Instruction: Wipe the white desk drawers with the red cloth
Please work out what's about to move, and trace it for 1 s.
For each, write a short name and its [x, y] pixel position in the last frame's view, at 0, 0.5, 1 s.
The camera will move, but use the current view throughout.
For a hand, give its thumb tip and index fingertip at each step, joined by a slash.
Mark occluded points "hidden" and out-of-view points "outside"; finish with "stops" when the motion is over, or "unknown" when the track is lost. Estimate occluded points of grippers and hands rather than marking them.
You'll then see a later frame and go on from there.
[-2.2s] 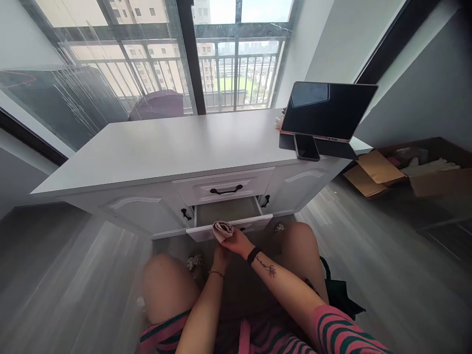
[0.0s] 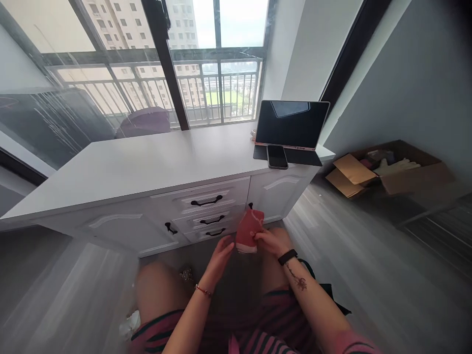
red cloth: [249, 229] [218, 288] [223, 275]
left hand: [232, 243]/[231, 236] [218, 288]/[214, 277] [213, 285]/[208, 271]
right hand: [251, 241]/[251, 237] [226, 298]/[219, 280] [224, 276]/[221, 274]

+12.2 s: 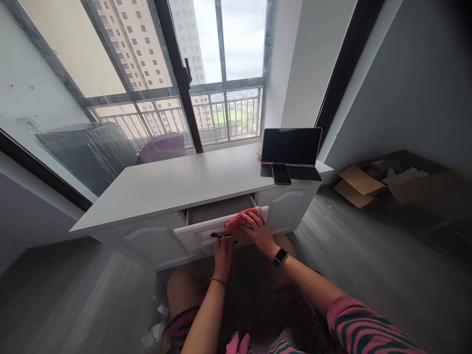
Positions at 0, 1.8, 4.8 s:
red cloth: [242, 218] [233, 218] [241, 285]
white drawer with black handle: hidden [220, 230] [222, 213]
right hand: [246, 229]/[237, 226] [230, 223]/[224, 220] [246, 271]/[239, 266]

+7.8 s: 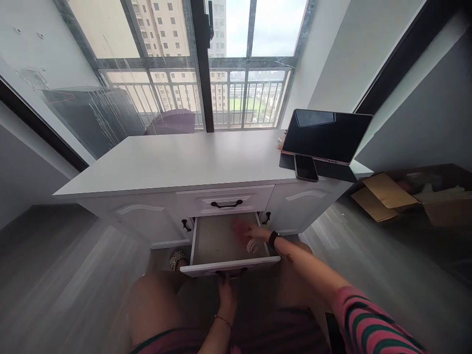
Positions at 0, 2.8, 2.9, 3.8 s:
white drawer with black handle: [231, 266] hidden hidden [231, 254]

